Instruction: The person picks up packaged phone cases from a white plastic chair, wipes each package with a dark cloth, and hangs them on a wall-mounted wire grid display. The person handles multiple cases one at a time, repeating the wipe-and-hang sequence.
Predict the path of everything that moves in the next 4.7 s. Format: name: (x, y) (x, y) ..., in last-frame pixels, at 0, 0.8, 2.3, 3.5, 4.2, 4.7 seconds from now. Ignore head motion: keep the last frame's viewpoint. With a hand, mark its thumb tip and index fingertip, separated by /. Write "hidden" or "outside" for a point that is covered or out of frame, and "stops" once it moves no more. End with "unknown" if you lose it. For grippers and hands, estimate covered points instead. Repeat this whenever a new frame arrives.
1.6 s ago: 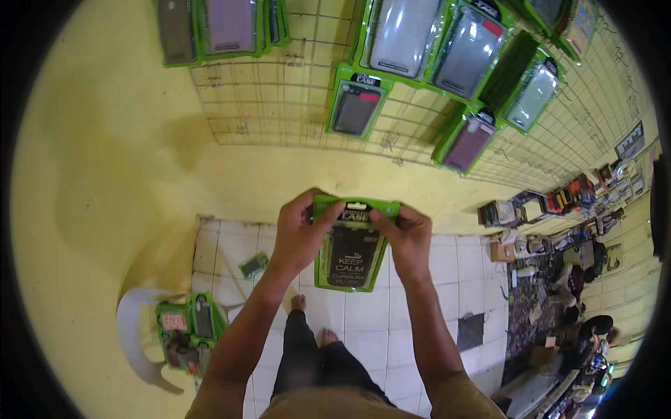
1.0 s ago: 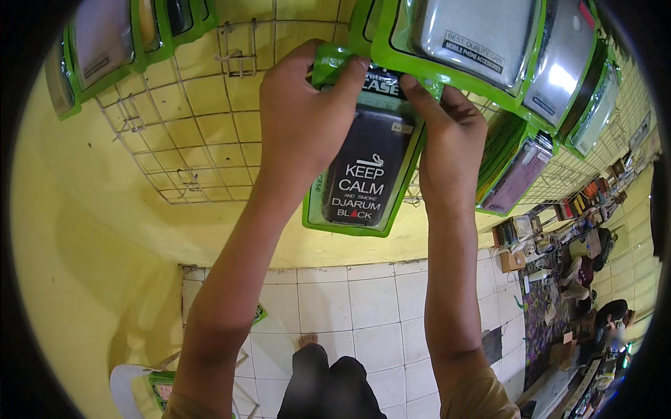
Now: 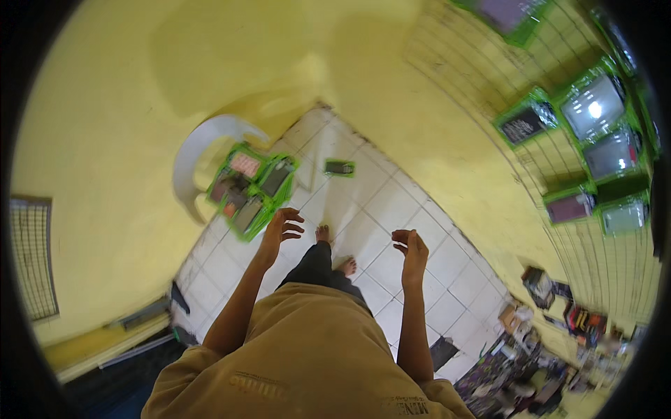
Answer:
maroon phone case in green package: (222, 188) (223, 188) (290, 180) (347, 236) (294, 240) (253, 253)
dark wiping cloth: (235, 190) (229, 185) (287, 208) (400, 327) (306, 283) (310, 243)
left hand: (278, 211)/(296, 214) (233, 206)/(228, 196) (298, 235)/(281, 190) (309, 243)/(368, 205) (253, 261)/(290, 232) (241, 250)/(235, 238)
right hand: (411, 232)/(396, 233) (251, 210)/(251, 185) (298, 238)/(289, 192) (400, 306)/(397, 273) (308, 314)/(282, 283) (301, 249)/(303, 240)

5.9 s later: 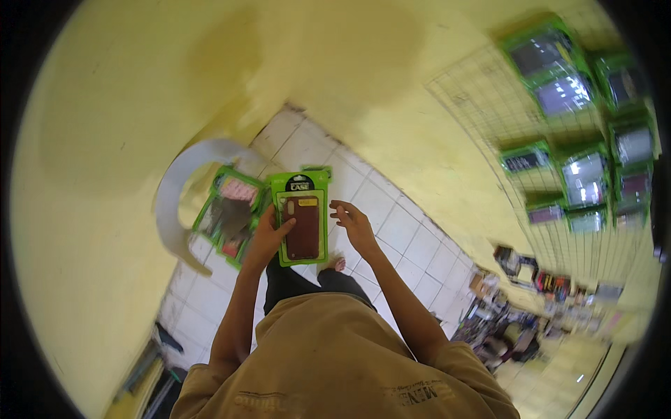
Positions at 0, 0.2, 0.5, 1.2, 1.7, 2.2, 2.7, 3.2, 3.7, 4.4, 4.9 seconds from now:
maroon phone case in green package: (301, 220) (393, 228) (460, 256) (521, 175) (518, 157) (527, 163) stops
black-and-white Nike phone case in green package: (213, 218) (213, 218) (213, 218) (213, 218) (213, 218) (213, 218) (213, 218) (213, 218) (213, 218) (217, 217) (224, 230)
dark wiping cloth: (230, 217) (230, 217) (230, 217) (230, 217) (230, 217) (230, 217) (230, 217) (230, 217) (239, 213) (247, 218) (267, 211)
left hand: (294, 221)/(288, 201) (391, 231)/(390, 206) (464, 243)/(466, 232) (540, 157)/(539, 153) (540, 141)/(535, 132) (497, 177)/(495, 166) (347, 258)/(345, 254) (254, 271)/(254, 267) (225, 224)/(209, 210) (230, 234)/(208, 219) (209, 254)/(222, 229)
right hand: (336, 209)/(333, 203) (419, 217)/(413, 212) (478, 249)/(473, 244) (547, 170)/(543, 167) (544, 150)/(545, 154) (512, 192)/(519, 191) (441, 246)/(437, 243) (319, 238)/(316, 234) (244, 232)/(244, 209) (261, 224)/(258, 213) (275, 219)/(274, 196)

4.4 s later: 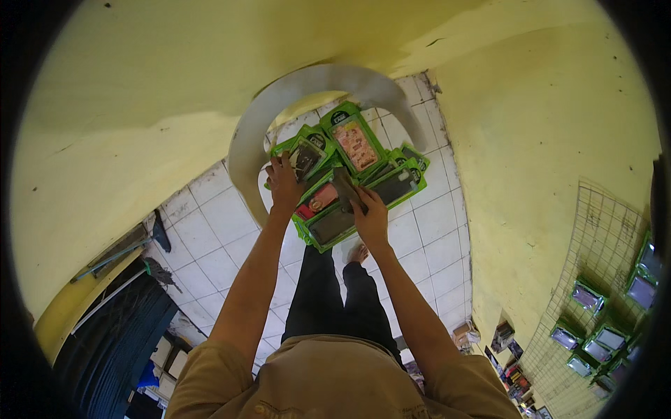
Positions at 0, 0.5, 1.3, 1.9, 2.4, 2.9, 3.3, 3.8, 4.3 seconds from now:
black-and-white Nike phone case in green package: (302, 159) (352, 234) (322, 337) (495, 315) (459, 375) (445, 400) (423, 410) (355, 382) (325, 332)
dark wiping cloth: (347, 190) (448, 269) (344, 404) (498, 358) (439, 391) (479, 410) outside (445, 402) (377, 262)
left hand: (303, 183)/(285, 152) (299, 242)/(333, 213) (232, 264)/(334, 230) (470, 265)/(480, 236) (420, 337)/(458, 320) (429, 381)/(440, 354) (391, 396)/(416, 373) (320, 370)/(332, 339) (287, 319)/(302, 296)
right hand: (354, 201)/(358, 186) (432, 263)/(444, 230) (340, 375)/(339, 378) (513, 322)/(509, 295) (407, 378)/(414, 378) (463, 388)/(478, 389) (424, 409)/(438, 409) (433, 380)/(439, 368) (374, 247)/(373, 235)

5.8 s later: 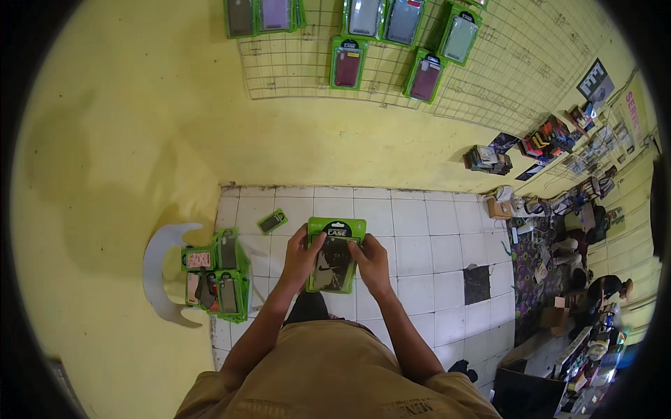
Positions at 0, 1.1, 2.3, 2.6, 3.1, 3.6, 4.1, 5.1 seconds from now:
black-and-white Nike phone case in green package: (334, 258) (357, 74) (379, 65) stops
plain pink phone case in green package: (193, 287) (193, 287) (193, 287) (193, 287) (193, 287) (187, 252) (182, 251) (78, 238)
dark wiping cloth: (208, 292) (208, 292) (208, 292) (208, 292) (206, 262) (204, 258) (213, 252) (134, 256)
left hand: (323, 235)/(323, 228) (354, 40)/(346, 37) (264, 271)/(266, 268) (246, 295)/(247, 294) (219, 277)/(214, 272) (232, 277)/(221, 268) (232, 281)/(217, 272) (189, 284)/(190, 263)
right hand: (348, 242)/(348, 241) (366, 41)/(370, 43) (330, 237)/(328, 239) (280, 265)/(280, 266) (238, 277)/(231, 267) (241, 271)/(235, 267) (260, 267)/(254, 261) (194, 274)/(170, 261)

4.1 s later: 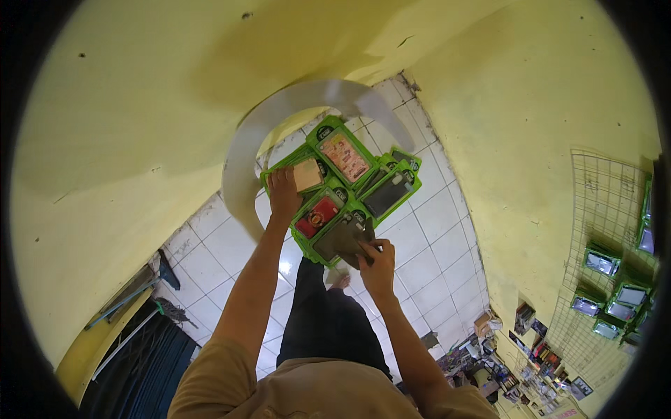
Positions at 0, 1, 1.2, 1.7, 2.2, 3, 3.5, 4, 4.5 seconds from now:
plain pink phone case in green package: (299, 176) (334, 305) (281, 352) (344, 374) (334, 380) (368, 413) (318, 347) (299, 325) (333, 330)
dark wiping cloth: (352, 241) outside outside outside outside hidden outside (384, 275) (158, 314)
left hand: (295, 192)/(291, 167) (287, 301)/(327, 290) (222, 325)/(287, 309) (307, 353)/(352, 303) (259, 342)/(332, 304) (296, 373)/(280, 341) (253, 312)/(253, 271) (264, 317)/(264, 295) (298, 311)/(304, 289)
right hand: (359, 256)/(361, 243) (348, 373)/(342, 378) (335, 377)/(308, 372) (355, 379)/(341, 383) (342, 388)/(331, 390) (510, 375)/(513, 344) (368, 349)/(360, 342) (345, 223)/(345, 203) (359, 274)/(370, 256)

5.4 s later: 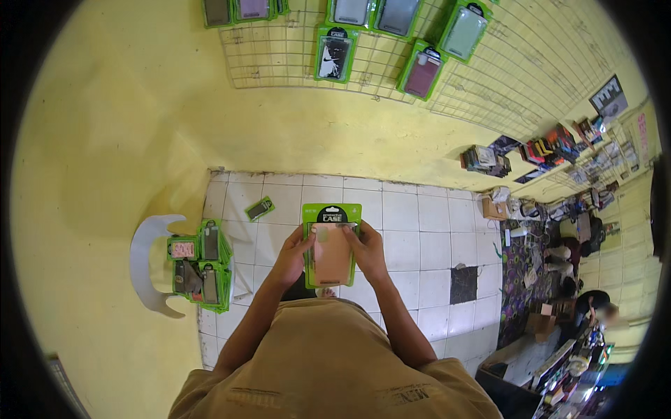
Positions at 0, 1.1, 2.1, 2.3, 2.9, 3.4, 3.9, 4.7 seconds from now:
plain pink phone case in green package: (331, 247) (341, 63) (379, 65) stops
pink patterned phone case in green package: (182, 249) (182, 249) (182, 249) (182, 249) (182, 249) (206, 242) (183, 240) (153, 306)
dark wiping cloth: (189, 278) (189, 278) (189, 278) (189, 278) (189, 262) (189, 258) (176, 210) (146, 358)
left hand: (312, 233)/(319, 223) (340, 32)/(326, 38) (245, 291)/(256, 291) (238, 311)/(246, 309) (209, 270)/(202, 264) (216, 252)/(216, 237) (204, 262)/(198, 253) (155, 310)/(168, 275)
right hand: (344, 227)/(341, 225) (357, 36)/(359, 49) (309, 242)/(308, 247) (280, 263)/(281, 264) (233, 284)/(222, 273) (241, 286)/(230, 282) (245, 245)/(242, 238) (207, 328)/(183, 311)

